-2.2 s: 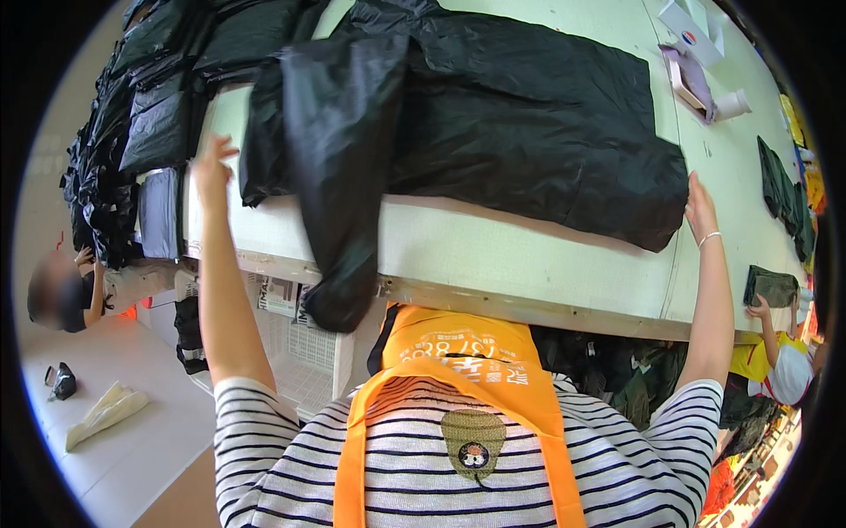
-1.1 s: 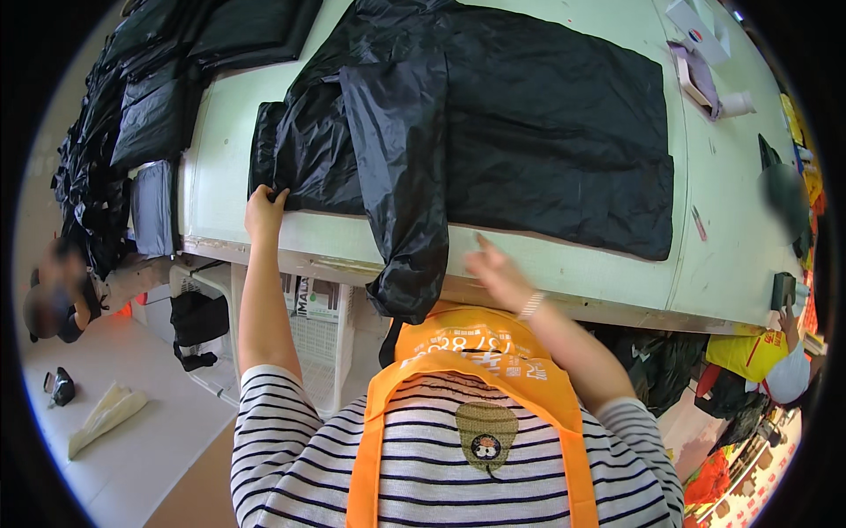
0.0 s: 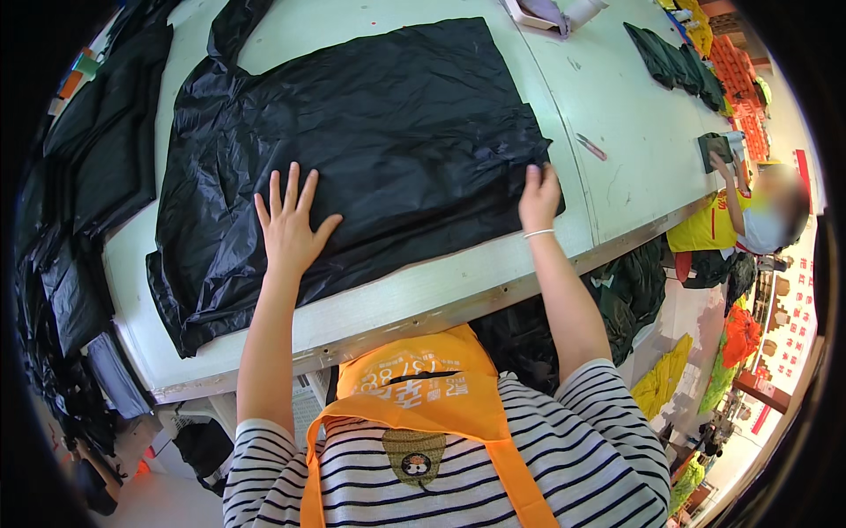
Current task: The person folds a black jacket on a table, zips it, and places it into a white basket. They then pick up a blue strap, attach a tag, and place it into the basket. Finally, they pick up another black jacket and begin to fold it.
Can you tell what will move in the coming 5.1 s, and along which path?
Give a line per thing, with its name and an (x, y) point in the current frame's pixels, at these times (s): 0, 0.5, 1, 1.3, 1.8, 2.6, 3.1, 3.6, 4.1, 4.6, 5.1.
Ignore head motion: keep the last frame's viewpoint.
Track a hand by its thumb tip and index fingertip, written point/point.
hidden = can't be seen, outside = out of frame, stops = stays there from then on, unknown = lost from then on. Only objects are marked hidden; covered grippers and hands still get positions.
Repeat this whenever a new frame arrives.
black jacket: (357, 165) (363, 163) (366, 164) (345, 177) (302, 180) (320, 163) (327, 197) (335, 242) (288, 262) (244, 282) (280, 262)
right hand: (532, 166)/(541, 160) (531, 144)/(545, 133) (561, 149)/(561, 158) (577, 152)/(564, 162) (458, 167)/(451, 138) (421, 38)/(394, 21) (497, 177)/(483, 146) (479, 236)/(471, 218) (219, 112)/(234, 112) (241, 97)/(244, 85) (516, 145)/(520, 105)

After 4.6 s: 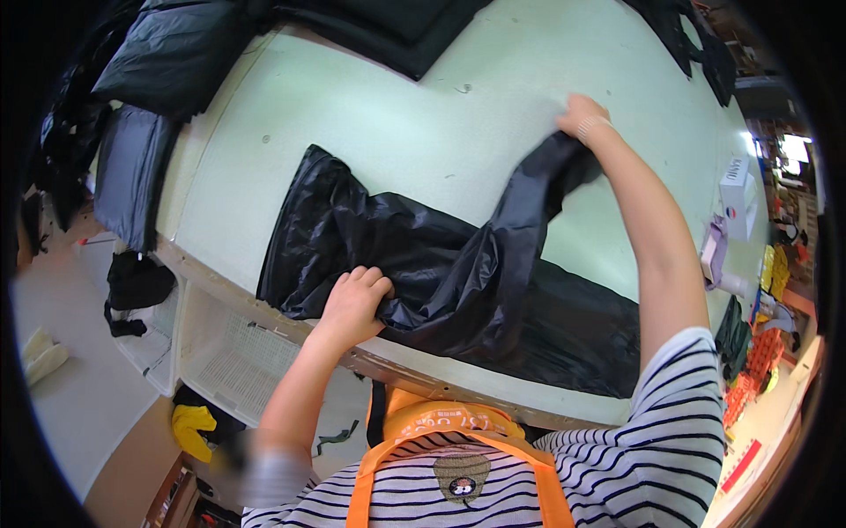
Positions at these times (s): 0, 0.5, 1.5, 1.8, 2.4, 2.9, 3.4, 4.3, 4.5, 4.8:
black jacket: (449, 284) (509, 309) (561, 380) (602, 395) (559, 329) (559, 320) (557, 329) (478, 289) (474, 292) (462, 290)
left hand: (375, 318)/(386, 298) (389, 321)/(376, 290) (350, 209)/(363, 181) (361, 205)/(369, 195) (500, 309)/(512, 256) (518, 334)/(536, 282) (585, 350)/(602, 318) (518, 266)/(509, 280) (514, 261)/(505, 275) (505, 260)/(498, 275)
right hand: (562, 113)/(566, 103) (655, 354)/(676, 336) outside outside (662, 335)/(660, 336) (646, 346)/(652, 339) (645, 360)/(642, 347) (569, 310)/(588, 287) (549, 300)/(572, 276) (611, 289)/(612, 274)

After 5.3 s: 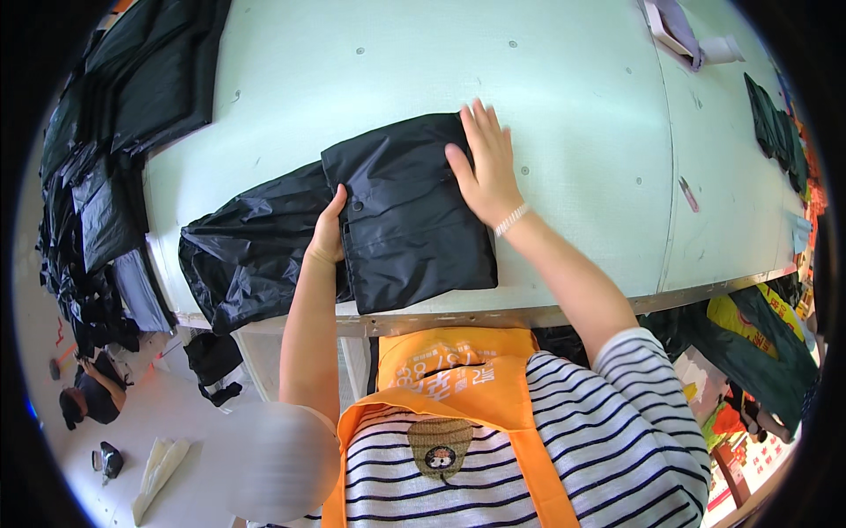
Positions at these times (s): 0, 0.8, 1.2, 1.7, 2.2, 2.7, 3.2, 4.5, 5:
black jacket: (357, 227) (340, 228) (327, 231) (287, 237) (282, 244) (290, 200) (254, 243) (287, 229) (339, 215)
folded black rain trousers: (106, 214) (106, 214) (106, 214) (106, 214) (106, 214) (131, 229) (334, 227) (321, 249) hidden
left hand: (339, 184)/(376, 194) (367, 243)/(339, 211) (363, 254)/(333, 209) (356, 259)/(332, 196) (370, 259)/(362, 201) (351, 242)/(349, 200) (310, 245)/(330, 224) (209, 315)/(223, 308) (395, 310)/(375, 306)
right hand: (439, 160)/(463, 113) (454, 121)/(445, 121) (432, 109)/(445, 113) (398, 200)/(383, 166) (145, 195)/(156, 199) (167, 218)/(167, 218) (433, 221)/(439, 203) (360, 261)/(332, 221) (389, 191)/(375, 181)

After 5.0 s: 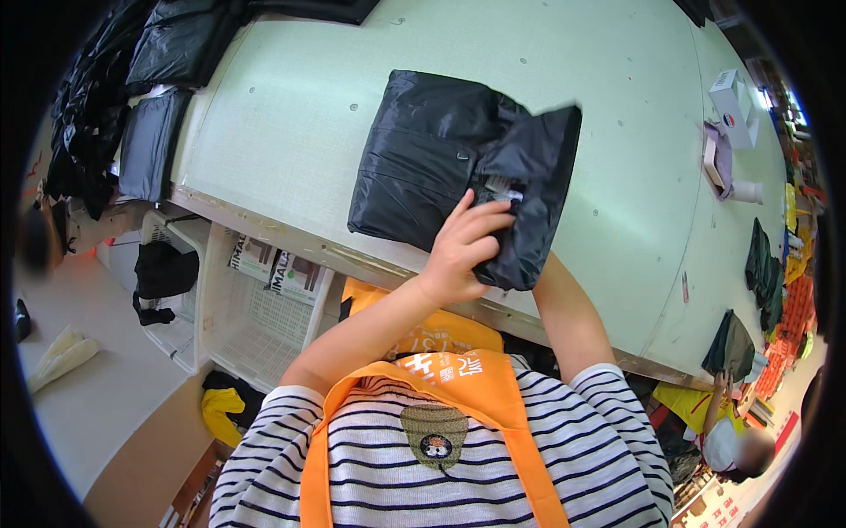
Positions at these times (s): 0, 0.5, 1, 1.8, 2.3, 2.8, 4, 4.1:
black jacket: (456, 165) (477, 171) (478, 228) (461, 229) (461, 230) (467, 228) (323, 113) (321, 113)
left hand: (493, 262)/(486, 247) (501, 250)/(510, 244) (428, 287)/(373, 235) (431, 301)/(379, 252) (433, 294)/(381, 262) (424, 275)/(394, 263) (361, 192)/(355, 170) (357, 198)/(350, 171)
right hand: (497, 173)/(481, 160) (551, 132)/(565, 116) (534, 270)/(559, 268) (524, 222)/(527, 230) (511, 230)/(549, 217) (532, 238)/(534, 220) (311, 173)/(341, 116) (315, 173)/(340, 119)

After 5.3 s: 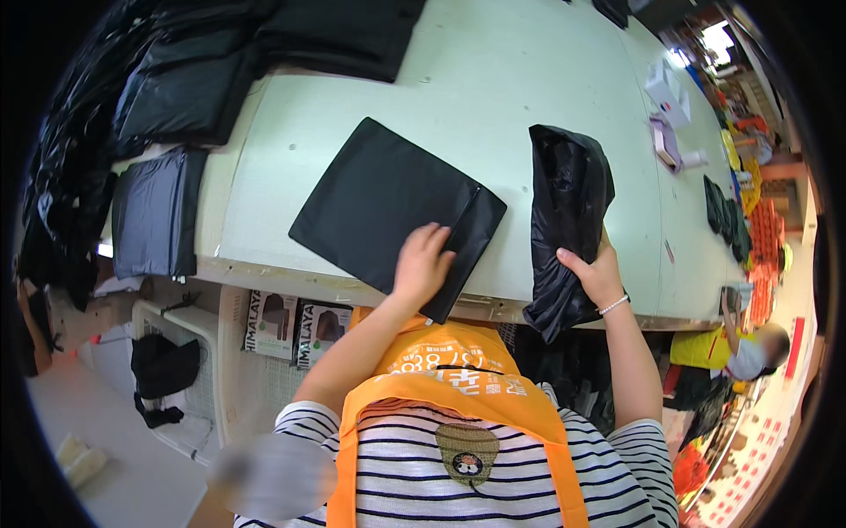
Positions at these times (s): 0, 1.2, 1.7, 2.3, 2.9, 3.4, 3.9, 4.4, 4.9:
black jacket: (568, 224) (460, 268) (495, 290) (471, 287) (465, 269) (482, 245) (476, 232) (472, 201) (497, 204)
black zip pouch: (394, 214) (425, 178) (444, 171) (418, 182) (499, 163) (509, 151) (461, 165) (461, 150) (463, 163)
left hand: (452, 260)/(447, 234) (388, 285)/(374, 255) (398, 250)/(396, 247) (472, 215)/(458, 193) (411, 272)/(406, 220) (426, 256)/(433, 221) (431, 258)/(425, 239) (440, 251)/(446, 252) (467, 232)/(512, 183)
right hand: (561, 252)/(578, 215) (472, 295)/(475, 256) (472, 271)/(465, 222) (447, 254)/(449, 242) (485, 213)/(492, 188) (496, 171)/(519, 144) (426, 244)/(439, 200) (485, 242)/(469, 239) (476, 242)/(466, 233)

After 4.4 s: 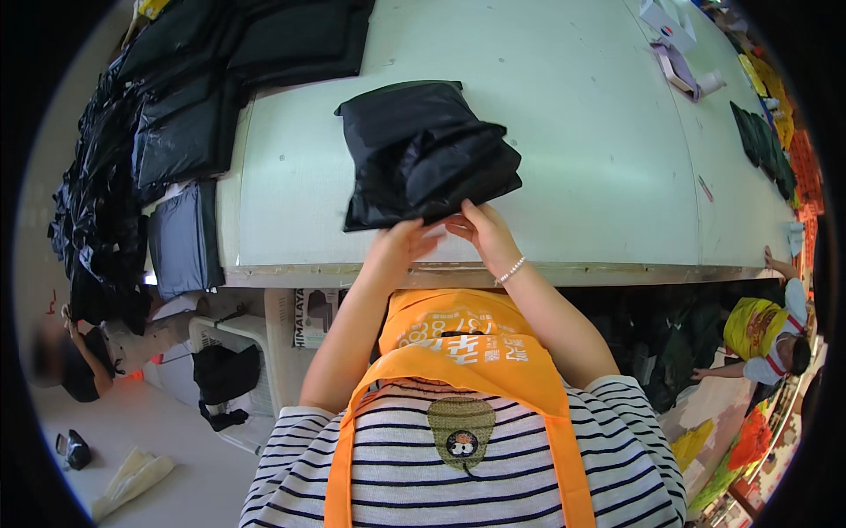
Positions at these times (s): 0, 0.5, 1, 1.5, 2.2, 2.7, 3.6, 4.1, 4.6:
black jacket: (443, 165) (454, 162) (449, 144) (463, 163) (460, 212) (492, 179) (510, 176) hidden hidden
black zip pouch: (407, 119) (401, 128) (398, 126) (426, 136) (428, 174) (435, 168) (448, 179) (467, 202) (466, 205)
left hand: (416, 221)/(427, 222) (436, 197)/(458, 136) (405, 165)/(462, 125) (423, 181)/(475, 152) (451, 242)/(482, 220) (480, 202)/(500, 171) (498, 232)/(503, 222) (524, 192)/(534, 164) (522, 187)/(520, 170)
right hand: (465, 205)/(453, 205) (455, 206)/(446, 199) (482, 192)/(488, 179) (487, 196)/(495, 192) (526, 225)/(527, 224) (457, 269)/(456, 259) (501, 256)/(510, 262) (545, 197)/(549, 188) (530, 174)/(532, 174)

